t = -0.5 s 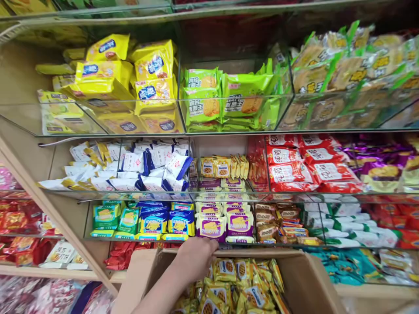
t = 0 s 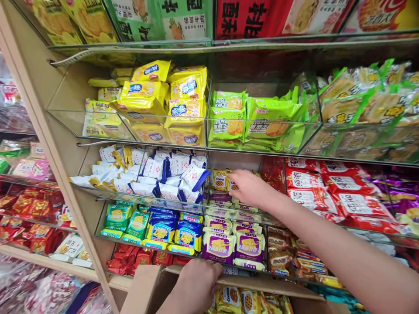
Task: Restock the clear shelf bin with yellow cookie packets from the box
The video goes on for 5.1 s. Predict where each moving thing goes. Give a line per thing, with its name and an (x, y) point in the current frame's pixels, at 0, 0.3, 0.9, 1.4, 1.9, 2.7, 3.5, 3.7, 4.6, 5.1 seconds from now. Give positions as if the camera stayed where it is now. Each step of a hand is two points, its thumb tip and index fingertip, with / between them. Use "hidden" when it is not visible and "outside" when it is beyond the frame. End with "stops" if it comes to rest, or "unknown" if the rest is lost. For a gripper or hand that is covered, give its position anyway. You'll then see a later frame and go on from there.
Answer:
cardboard box of cookie packets: (232, 297) (175, 275) (179, 273) (228, 284) (229, 285) (233, 289) stops
row of yellow cookie packets: (226, 181) (229, 182) (237, 181) (242, 180) (237, 183) (252, 196) (257, 194) (255, 194) (255, 198) (255, 198)
small stack of yellow cookie packets: hidden hidden hidden hidden hidden (225, 190) (234, 198) (236, 185) (242, 175) (240, 179)
left hand: (214, 287)/(222, 280) (215, 279)/(219, 277) (214, 273)/(218, 273) (219, 282)/(220, 271) (216, 288)/(225, 268) (226, 280)/(234, 264) (235, 195)/(232, 190) (232, 186)/(232, 182) (237, 169)/(239, 169) (231, 172)/(235, 169)
right hand: (234, 191)/(230, 182) (232, 186)/(230, 173) (232, 177)/(230, 167) (231, 169)/(227, 156) (227, 182)/(221, 169) (260, 198)/(245, 177) (252, 174)/(249, 170) (254, 175)/(247, 169) (244, 178)/(245, 173) (241, 178)/(243, 175)

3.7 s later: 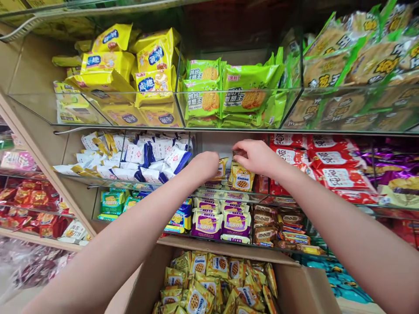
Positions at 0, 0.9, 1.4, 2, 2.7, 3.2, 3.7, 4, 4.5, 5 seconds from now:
small stack of yellow cookie packets: (220, 168) (222, 157) (219, 160) (220, 159) (223, 151) (213, 159) (207, 163) (209, 165) (209, 162) (209, 159)
left hand: (216, 169)/(217, 165) (217, 150)/(220, 151) (212, 154)/(216, 151) (215, 156)/(211, 146) (217, 162)/(216, 144) (220, 170)/(223, 152) (234, 197)/(227, 198) (234, 196)/(228, 197) (235, 195)/(228, 197) (235, 193)/(229, 193)
right hand: (236, 156)/(231, 151) (224, 160)/(226, 155) (220, 159)/(225, 157) (223, 158)/(226, 157) (227, 149)/(231, 150) unknown

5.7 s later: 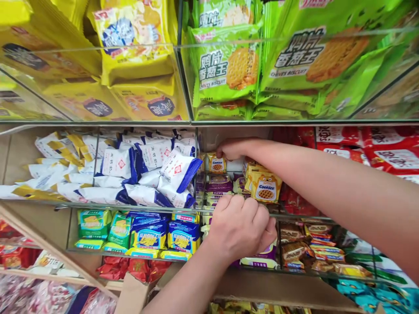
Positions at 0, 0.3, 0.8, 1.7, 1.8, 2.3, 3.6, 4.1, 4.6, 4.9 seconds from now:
row of yellow cookie packets: (263, 182) (263, 182) (258, 173) (269, 180) stops
yellow cookie packet: hidden hidden hidden (305, 255) (306, 260) (302, 275) (293, 295) (290, 297) (291, 305) (276, 305)
left hand: (270, 218)/(257, 218) (269, 219)/(257, 220) (271, 221)/(258, 219) (275, 265)/(257, 239) (278, 279)/(257, 242) outside/(273, 278) outside/(255, 284) outside/(251, 285) outside/(255, 278) outside/(287, 307)
right hand: (229, 159)/(221, 160) (235, 160)/(231, 159) (259, 179)/(252, 184) (326, 221)/(294, 208) (322, 228)/(297, 216) (303, 230)/(290, 217) outside/(286, 221) outside/(276, 224) outside/(295, 238) (293, 302)/(269, 241)

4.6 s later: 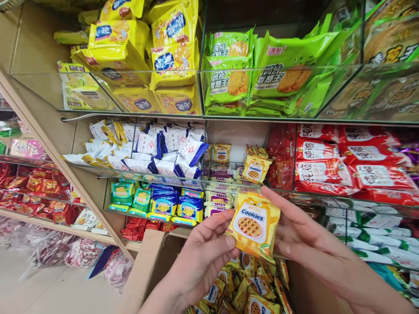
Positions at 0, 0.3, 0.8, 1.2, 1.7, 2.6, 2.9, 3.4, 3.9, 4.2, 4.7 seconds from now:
yellow cookie packet: (253, 224) (247, 231) (258, 251) (267, 248) (252, 239) (255, 242) (256, 243) (257, 241) (260, 243) (258, 240) (257, 239)
left hand: (238, 240)/(236, 215) (244, 254)/(255, 236) (258, 274)/(276, 265) (264, 260)/(269, 250) (253, 254)/(252, 231) (261, 264)/(262, 238) (261, 262)/(262, 237) (264, 261)/(262, 234) (266, 261)/(263, 233) (263, 258)/(259, 229) (257, 258)/(255, 232)
right hand: (277, 238)/(263, 193) (256, 225)/(249, 197) (252, 210)/(251, 221) (253, 200)/(247, 199) (265, 226)/(253, 217) (267, 229)/(256, 220) (269, 230)/(259, 222) (270, 229)/(259, 221) (272, 228)/(261, 222) (270, 226)/(259, 220) (267, 225)/(259, 220)

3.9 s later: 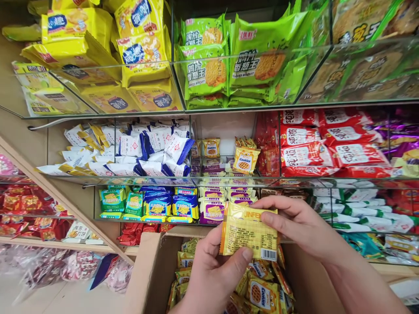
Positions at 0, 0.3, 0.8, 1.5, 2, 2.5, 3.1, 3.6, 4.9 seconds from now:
yellow cookie packet: (250, 232) (248, 229) (248, 228) (249, 230) (250, 231) (250, 233) (243, 230) (241, 241) hidden
left hand: (256, 249)/(252, 222) (253, 246)/(248, 219) (248, 247)/(245, 222) (249, 250)/(249, 224) (251, 253)/(255, 226) (253, 255)/(254, 228) (245, 248)/(243, 226) (241, 260)/(260, 254) (170, 247)/(169, 229)
right hand: (260, 216)/(251, 211) (259, 215)/(250, 210) (256, 214)/(249, 210) (257, 217)/(250, 211) (259, 218)/(253, 213) (260, 217)/(254, 212) (263, 209)/(251, 209) (247, 219)/(233, 205) unknown

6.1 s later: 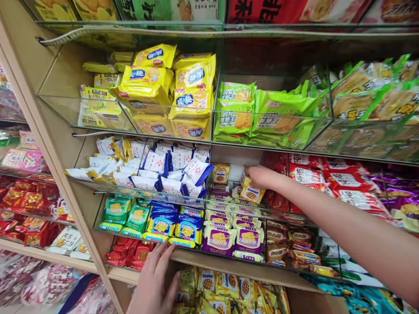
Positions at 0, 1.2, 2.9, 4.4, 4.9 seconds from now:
yellow cookie packet: (252, 192) (253, 230) (220, 177) (221, 176) hidden
yellow cookie packet: hidden hidden (203, 291) (237, 170) (220, 176)
left hand: (175, 272)/(178, 246) (257, 225)/(240, 205) (199, 280)/(178, 247) (187, 273)/(192, 256) (181, 282)/(185, 275)
right hand: (254, 186)/(249, 181) (269, 210)/(265, 215) (223, 179)/(231, 166) (235, 169)/(238, 168) (217, 182)/(228, 170)

